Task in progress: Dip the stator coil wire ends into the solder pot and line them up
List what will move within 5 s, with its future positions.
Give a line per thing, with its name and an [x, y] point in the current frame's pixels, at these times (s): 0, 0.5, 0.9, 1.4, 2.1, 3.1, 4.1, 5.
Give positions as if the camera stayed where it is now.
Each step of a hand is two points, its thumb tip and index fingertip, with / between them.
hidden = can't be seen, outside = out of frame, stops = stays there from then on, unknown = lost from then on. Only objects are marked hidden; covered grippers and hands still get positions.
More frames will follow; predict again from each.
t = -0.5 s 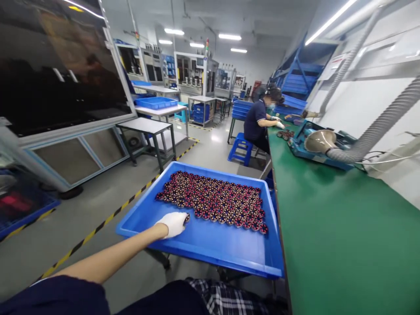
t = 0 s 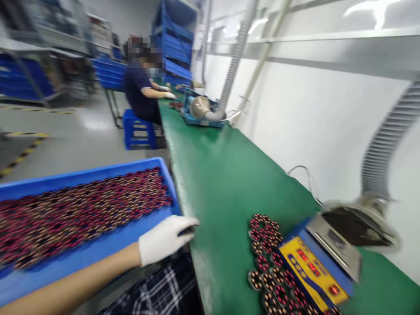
round stator with red coils: [255, 234] [247, 237] outside [400, 306] [401, 296] [388, 286] [402, 296] [398, 303]
left hand: [189, 234]/[196, 224] [248, 234]/[250, 236] [406, 297]/outside [395, 306]/outside [401, 294]/outside [406, 289]/[409, 278] [397, 280]/[403, 270] [416, 259]/[397, 251]

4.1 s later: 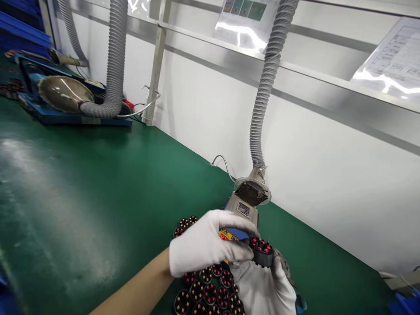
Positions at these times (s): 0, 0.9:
left hand: [254, 245]/[256, 234] [258, 225]/[255, 219]
right hand: [278, 251]/[254, 240] [249, 252]/[268, 258]

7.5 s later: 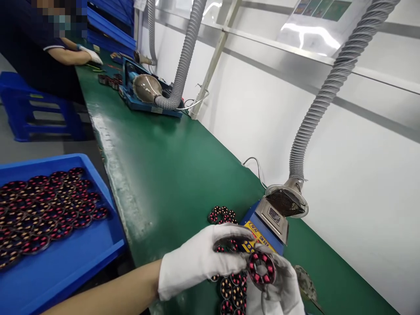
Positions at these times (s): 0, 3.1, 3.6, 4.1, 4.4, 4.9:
round stator with copper coils: hidden hidden [214, 238] [214, 238] [207, 236] [332, 257]

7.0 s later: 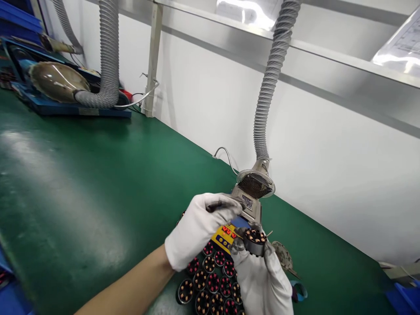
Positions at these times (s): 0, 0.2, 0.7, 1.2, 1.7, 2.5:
round stator with copper coils: [255, 241] [253, 241] [260, 247] [259, 245] [244, 245] [253, 249]
left hand: [250, 220]/[250, 219] [263, 243]/[263, 237] [269, 273]/[278, 245] [256, 241]/[256, 227] [265, 228]/[265, 225] [267, 232]/[261, 215]
right hand: [261, 243]/[248, 225] [262, 242]/[249, 228] [274, 241]/[252, 238] [271, 245]/[253, 231] [240, 245]/[251, 246] [244, 251]/[265, 255]

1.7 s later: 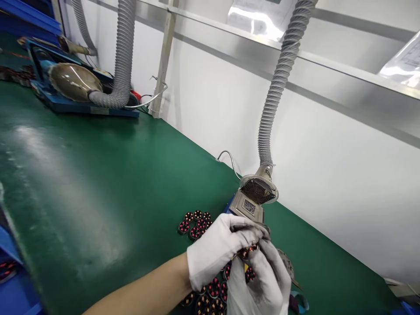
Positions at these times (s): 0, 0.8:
round stator with copper coils: [249, 249] [258, 253]
left hand: [271, 232]/[270, 230] [273, 237]/[266, 220]
right hand: [244, 249]/[256, 250] [247, 255]/[270, 260]

